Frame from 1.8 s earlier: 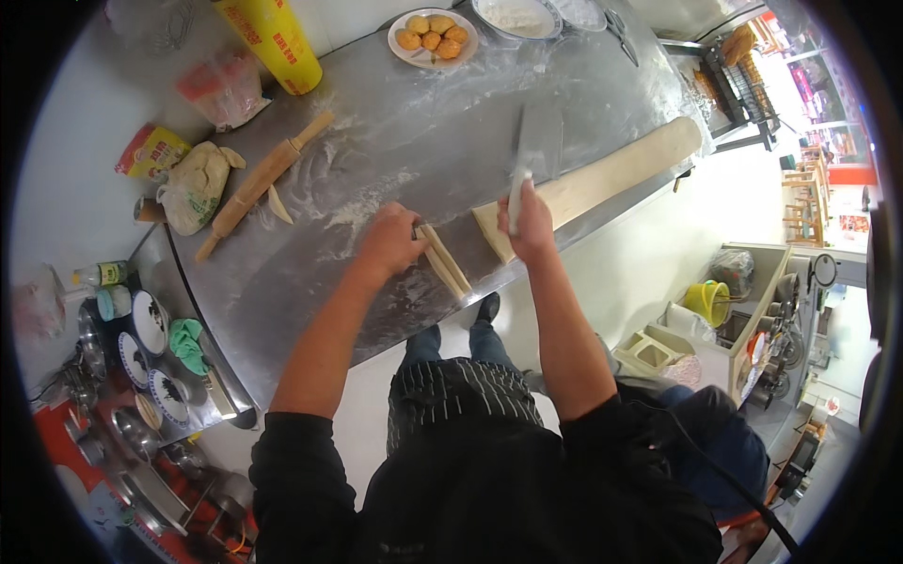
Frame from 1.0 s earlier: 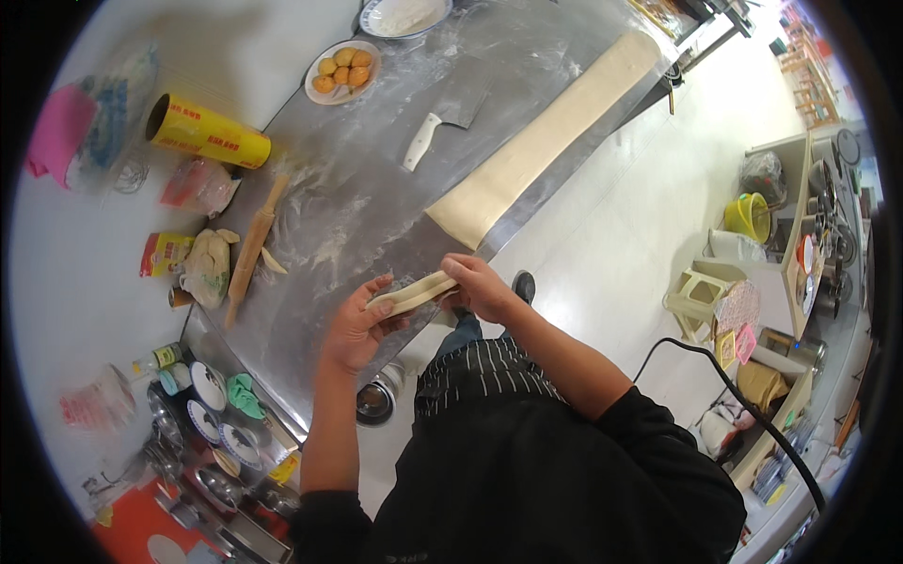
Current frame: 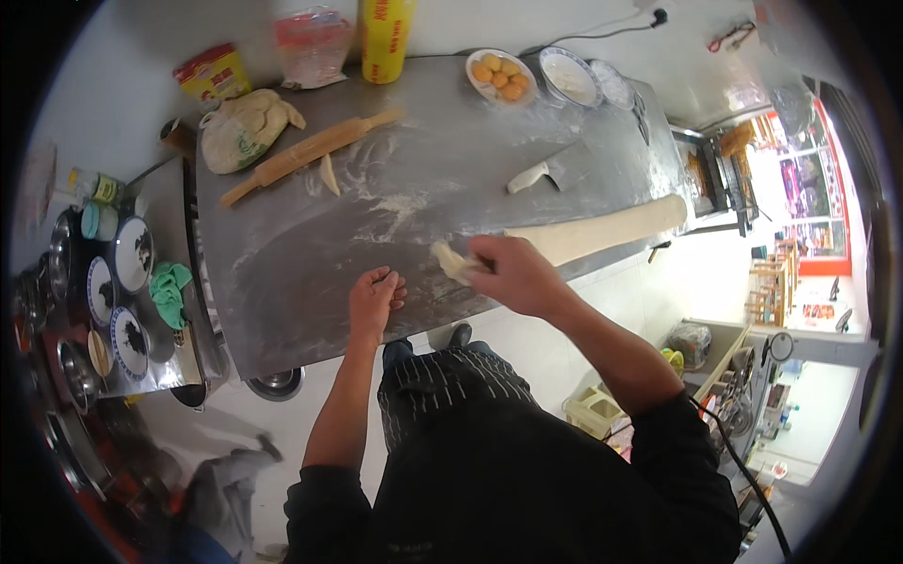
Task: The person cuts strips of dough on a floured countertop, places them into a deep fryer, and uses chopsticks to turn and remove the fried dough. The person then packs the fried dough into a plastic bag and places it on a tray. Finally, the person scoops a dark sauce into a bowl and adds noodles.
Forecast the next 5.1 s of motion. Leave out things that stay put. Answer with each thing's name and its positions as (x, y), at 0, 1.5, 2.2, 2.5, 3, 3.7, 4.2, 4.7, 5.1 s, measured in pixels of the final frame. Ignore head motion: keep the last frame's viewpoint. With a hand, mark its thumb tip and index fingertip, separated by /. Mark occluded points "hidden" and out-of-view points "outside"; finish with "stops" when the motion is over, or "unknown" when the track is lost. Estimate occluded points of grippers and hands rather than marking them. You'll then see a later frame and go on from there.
white-handled cleaver: (555, 169) (555, 169) (555, 169) (555, 169) (555, 169) (555, 169) (539, 173) (587, 232) (533, 273)
dough strip: (453, 262) (559, 270) (716, 198) (695, 177) (679, 177) hidden hidden hidden hidden
left hand: (393, 275)/(389, 270) (434, 209)/(429, 198) (703, 154)/(704, 152) (682, 146)/(681, 144) (664, 141)/(661, 139) (510, 187)/(493, 194) (346, 239)/(305, 234) (513, 167)/(502, 166) (554, 202)/(544, 221)
right hand: (472, 274)/(496, 269) (616, 290)/(617, 296) (727, 236)/(728, 237) (703, 207)/(703, 204) (685, 206)/(685, 208) (661, 205)/(661, 207) (508, 181)/(517, 173) (586, 292)/(583, 294) (558, 314)/(553, 330)

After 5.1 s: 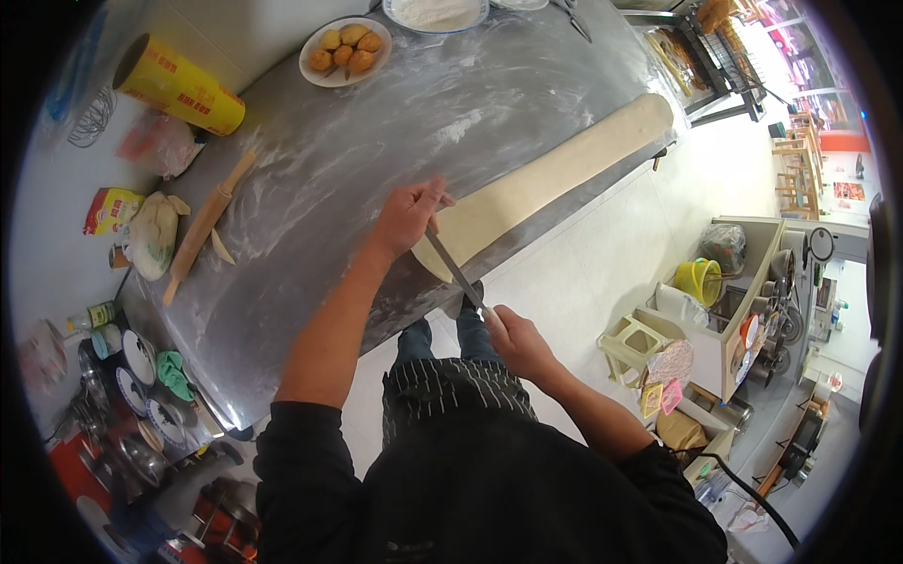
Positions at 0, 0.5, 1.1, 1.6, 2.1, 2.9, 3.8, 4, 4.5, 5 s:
white-handled cleaver: (454, 268) (460, 263) (480, 246) (522, 313) (491, 307) (496, 275) (434, 258) (435, 252) (503, 112) (473, 110)
dough strip: (430, 261) (435, 259) (427, 253) (427, 253) (427, 253) (427, 253) (427, 253) (427, 253) (433, 257) (454, 273)
dough strip: hidden hidden (460, 245) (475, 272) (459, 293) hidden hidden hidden hidden hidden
left hand: (441, 182)/(448, 203) (444, 170)/(447, 203) (467, 164)/(471, 185) (478, 285)/(475, 268) (435, 273)/(423, 264) (393, 174)/(392, 185) (359, 177)/(386, 191) (361, 178)/(388, 192) (411, 244)/(402, 224) (426, 266)/(418, 253)
right hand: (489, 317)/(494, 330) (491, 302)/(494, 310) (514, 285)/(511, 302) (539, 377)/(546, 369) (511, 376)/(519, 369) (504, 338)/(511, 339) (466, 305)/(475, 307) (470, 309)/(479, 309) (498, 156)/(475, 174) (506, 256)/(487, 266)

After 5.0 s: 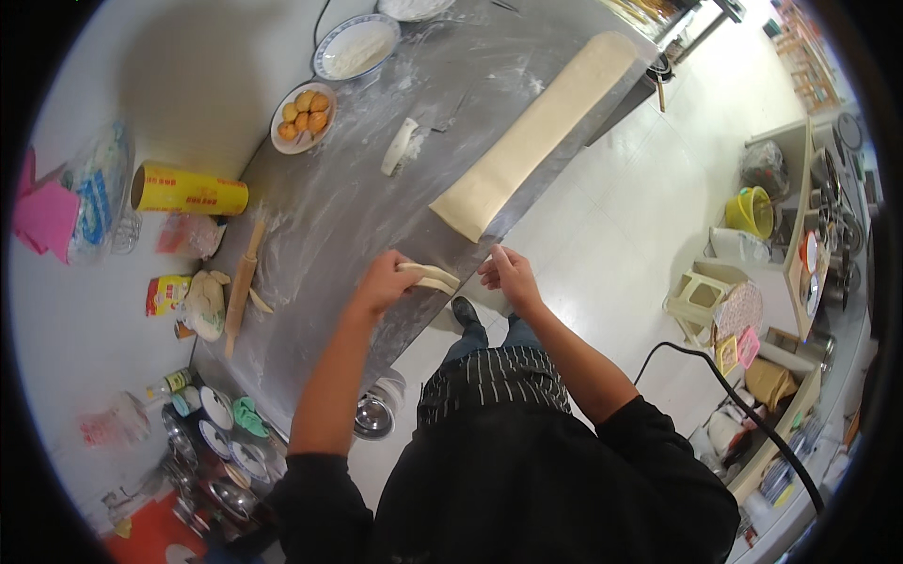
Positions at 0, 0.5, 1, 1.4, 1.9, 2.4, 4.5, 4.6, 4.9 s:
dough strip: (430, 276) (419, 280) (342, 303) (343, 322) (416, 269) (423, 273) (605, 16) stops
left hand: (419, 276)/(413, 266) (394, 297)/(391, 282) (373, 308)/(373, 300) (361, 310)/(368, 303) (357, 251)/(357, 245) (374, 271)/(368, 271) outside outside (646, 44)/(636, 50)
right hand: (495, 247)/(483, 261) (464, 253)/(474, 252) (382, 273)/(397, 263) (350, 267)/(362, 258) (475, 241)/(485, 243) (491, 246)/(490, 248) (715, 16)/(726, 27) outside/(738, 5) outside

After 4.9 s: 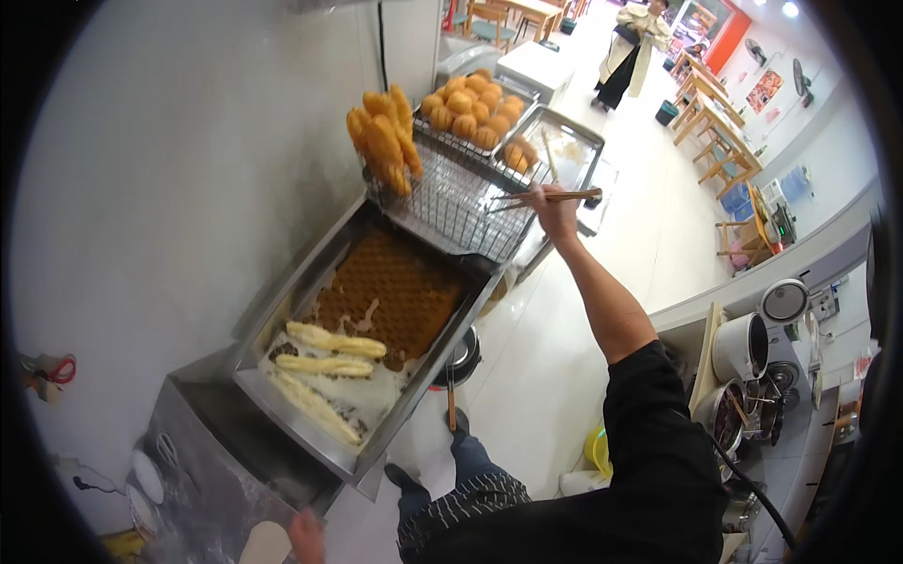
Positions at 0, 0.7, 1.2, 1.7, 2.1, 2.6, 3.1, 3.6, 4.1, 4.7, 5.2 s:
long wooden chopsticks: (547, 197) (516, 262) (359, 328) (381, 352) (408, 309) (549, 244) (614, 197) (582, 190) (444, 283) (504, 301) (490, 245)
left hand: (311, 517)/(308, 514) outside outside outside outside (383, 506)/(382, 506) (414, 537)/(411, 536) (404, 530)/(406, 528) (381, 540)/(383, 539) (387, 495)/(389, 502) (409, 397)/(433, 397)
right hand: (534, 185)/(537, 199) (490, 255)/(485, 260) (342, 329)/(346, 332) (364, 342)/(370, 346) (397, 297)/(395, 309) (528, 229)/(528, 238) (595, 181)/(586, 189) (542, 196)/(546, 205) (422, 285)/(423, 282) (480, 292)/(486, 295) (493, 243)/(492, 242)

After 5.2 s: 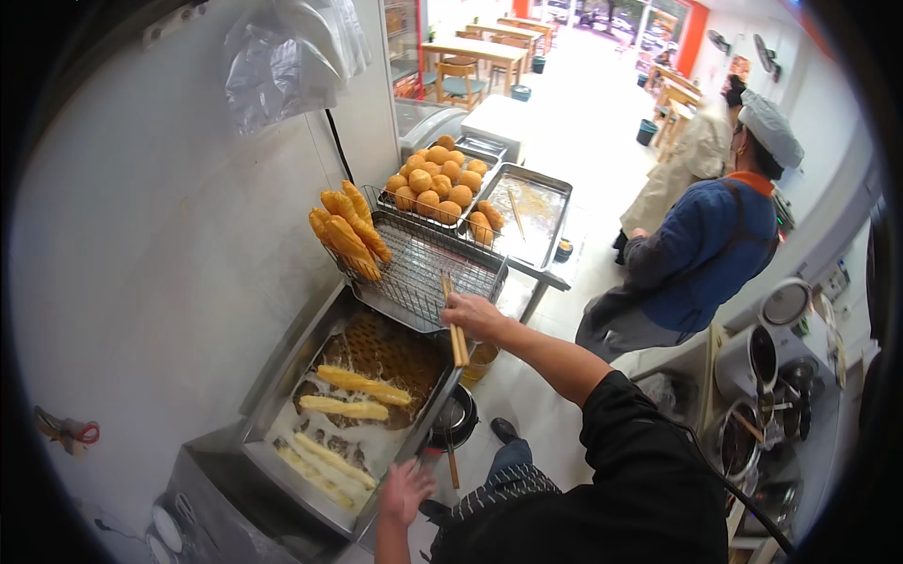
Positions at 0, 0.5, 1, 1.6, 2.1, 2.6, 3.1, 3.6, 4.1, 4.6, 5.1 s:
long wooden chopsticks: (454, 321) (444, 335) (445, 358) (456, 359) (456, 362) (448, 366) (450, 358) (473, 289) stops
clear plastic bag: hidden hidden hidden hidden hidden hidden hidden hidden (337, 22) (417, 86) (527, 184)
left hand: (389, 466)/(415, 464) (481, 337)/(485, 334) (479, 353)/(478, 358) (488, 348)/(480, 359) (453, 362)/(466, 371) (421, 443)/(422, 449) (431, 493)/(425, 480) (379, 243)/(364, 262) (398, 100)/(382, 114) (420, 99)/(416, 106) (519, 157)/(522, 167)
right hand: (451, 322)/(450, 322) (527, 279)/(528, 269) (566, 263)/(565, 262) (568, 255)/(567, 253) (505, 148)/(508, 152) (340, 21)/(334, 27) (331, 16)/(344, 18) (325, 11)/(324, 13) (333, 3)/(335, 10) (452, 116)/(455, 114) (542, 180)/(535, 179)

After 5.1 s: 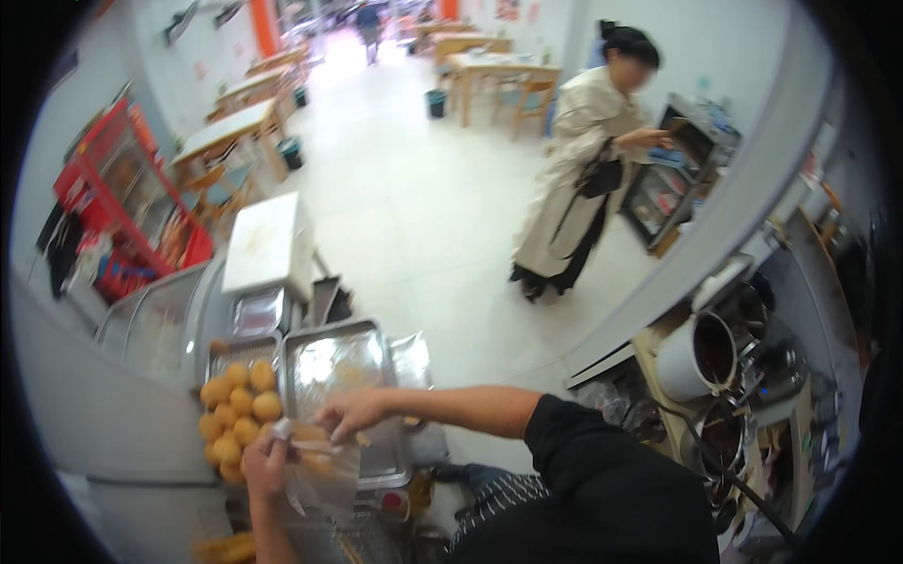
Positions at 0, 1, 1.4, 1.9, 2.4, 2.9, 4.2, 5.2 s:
clear plastic bag: (319, 468) (376, 435) (376, 445) (367, 439) (373, 439) (372, 446) (339, 464) (320, 441)
left hand: (281, 435)/(295, 437) (347, 388)/(352, 409) (345, 397)/(345, 410) (337, 444)/(333, 449) (370, 435)/(371, 439) (336, 463)/(337, 467) (327, 465)/(320, 471) (307, 440)/(301, 423)
right hand: (331, 441)/(322, 438) (380, 417)/(379, 415) (382, 418)/(374, 412) (370, 418)/(375, 414) (362, 429)/(372, 429) (399, 420)/(401, 415) (349, 470)/(344, 453) (334, 440)/(326, 433)

